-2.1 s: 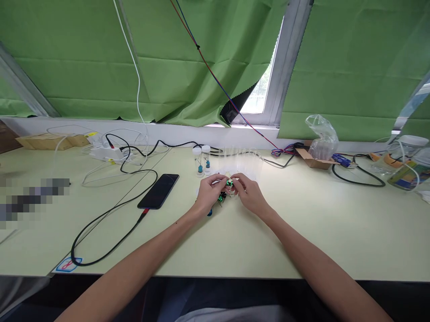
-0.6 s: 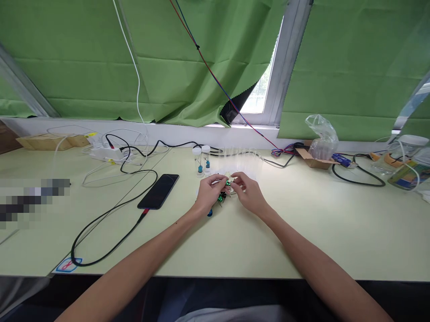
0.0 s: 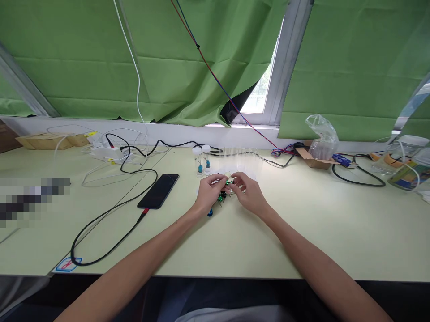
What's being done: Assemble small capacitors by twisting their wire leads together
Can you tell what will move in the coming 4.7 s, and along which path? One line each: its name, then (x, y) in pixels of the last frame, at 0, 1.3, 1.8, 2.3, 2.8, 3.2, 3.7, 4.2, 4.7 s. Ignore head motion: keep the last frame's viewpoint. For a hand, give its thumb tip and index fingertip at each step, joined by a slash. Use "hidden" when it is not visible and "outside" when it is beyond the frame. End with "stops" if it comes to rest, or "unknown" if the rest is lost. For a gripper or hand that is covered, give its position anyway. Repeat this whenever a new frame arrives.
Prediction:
green metallic capacitor with wire leads: (228, 182) (229, 183) (230, 182) (230, 182) (230, 185) (229, 186) (227, 193) stops
left hand: (230, 177)/(229, 181) (231, 179)/(230, 181) (230, 179)/(223, 167) (226, 175)/(218, 164) (224, 172)/(223, 181) (222, 172)/(222, 178) (227, 177)/(228, 183) (229, 179)/(229, 185) (229, 179)/(230, 186)
right hand: (231, 185)/(230, 178) (232, 183)/(230, 181) (230, 186)/(230, 179) (229, 186)/(229, 183) (229, 189)/(229, 186) (228, 190)/(228, 188) (239, 176)/(237, 178) (253, 169)/(263, 161) (253, 170)/(258, 167)

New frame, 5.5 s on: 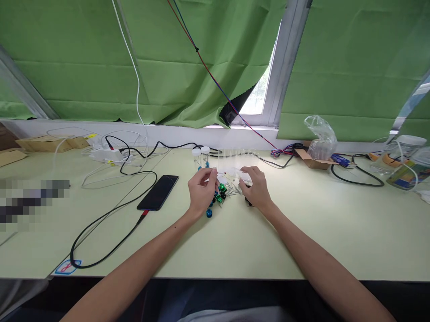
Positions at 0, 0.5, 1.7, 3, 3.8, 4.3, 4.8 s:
green metallic capacitor with wire leads: (222, 188) (225, 181) (239, 177) (238, 180) (239, 180) (239, 180) (242, 176)
small clear vial: (245, 177) (241, 178) (236, 175) (235, 177) (235, 178) (235, 179) (237, 175)
left hand: (219, 170)/(220, 177) (216, 169)/(218, 173) (224, 174)/(224, 180) (226, 177)/(225, 181) (225, 180)/(226, 182) (226, 181)/(227, 185) (225, 172)/(227, 179)

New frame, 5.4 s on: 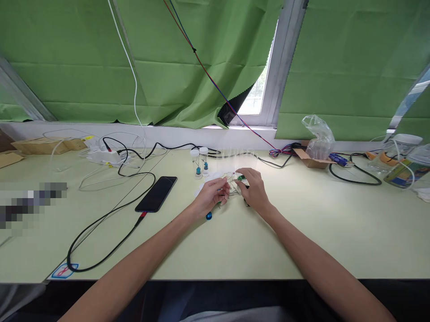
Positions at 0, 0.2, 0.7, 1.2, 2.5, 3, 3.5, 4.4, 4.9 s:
small clear vial: (236, 177) (236, 177) (236, 179) (235, 180) (230, 181) (214, 173) stops
left hand: (228, 178)/(229, 189) (228, 179)/(230, 189) (230, 181)/(228, 190) (230, 182)/(224, 192) (234, 190)/(233, 184) (222, 174)/(216, 174) (223, 175)/(216, 176) stops
right hand: (239, 180)/(235, 174) (238, 180)/(234, 174) (237, 181)/(232, 175) (235, 183)/(231, 177) (228, 184)/(230, 181) (234, 185)/(229, 185) (234, 195)/(228, 192) (233, 194)/(231, 196) (234, 194)/(230, 193)

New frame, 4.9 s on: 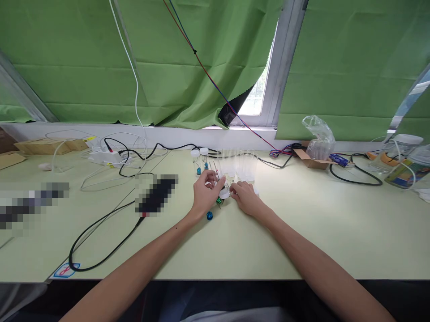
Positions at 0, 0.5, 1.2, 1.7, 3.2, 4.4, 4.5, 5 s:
small clear vial: (217, 174) (217, 174) (217, 174) (217, 175) (231, 183) (229, 181) (229, 181) (216, 174)
left hand: (225, 177)/(219, 178) (226, 177)/(219, 178) (225, 177)/(219, 178) (225, 178)/(219, 178) (235, 191)/(236, 181) (234, 188)/(233, 179) (234, 188)/(233, 179) (224, 176)/(219, 173)
right hand: (234, 194)/(230, 193) (234, 194)/(233, 196) (234, 194)/(233, 194) (233, 195)/(233, 193) (258, 169)/(258, 171) (248, 172)/(244, 168) stops

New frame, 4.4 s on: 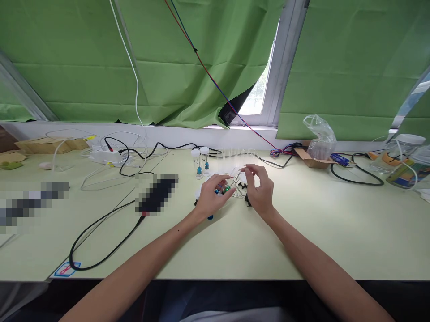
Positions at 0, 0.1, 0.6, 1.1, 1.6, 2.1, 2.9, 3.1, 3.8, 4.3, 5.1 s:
green metallic capacitor with wire leads: (226, 189) (227, 188) (228, 189) (230, 190) (231, 190) (232, 190) (232, 191) (232, 191) (231, 192) (231, 193) (233, 196)
small clear vial: (230, 181) (230, 181) (216, 174) (206, 169) (232, 182) (232, 182) (232, 182) (232, 182) (231, 184) (230, 186) (231, 189)
white plastic vial cap: hidden hidden hidden hidden hidden hidden (207, 181) (207, 179) (212, 176) (215, 174) (219, 178)
left hand: (234, 188)/(233, 179) (235, 188)/(234, 179) (225, 175)/(220, 173) (215, 171)/(210, 169) (230, 181)/(231, 182) (209, 187)/(210, 180) (204, 186)/(206, 178) (203, 180)/(206, 174) (208, 168)/(210, 171) (213, 166)/(216, 172) (219, 171)/(222, 178)
right hand: (249, 171)/(245, 168) (247, 173)/(244, 167) (248, 172)/(245, 169) (224, 195)/(224, 180) (226, 192)/(229, 175) (226, 191)/(230, 175) (226, 193)/(228, 178) (225, 193)/(228, 178) (223, 194)/(227, 186) (227, 195)/(232, 195) (231, 199)/(232, 197)

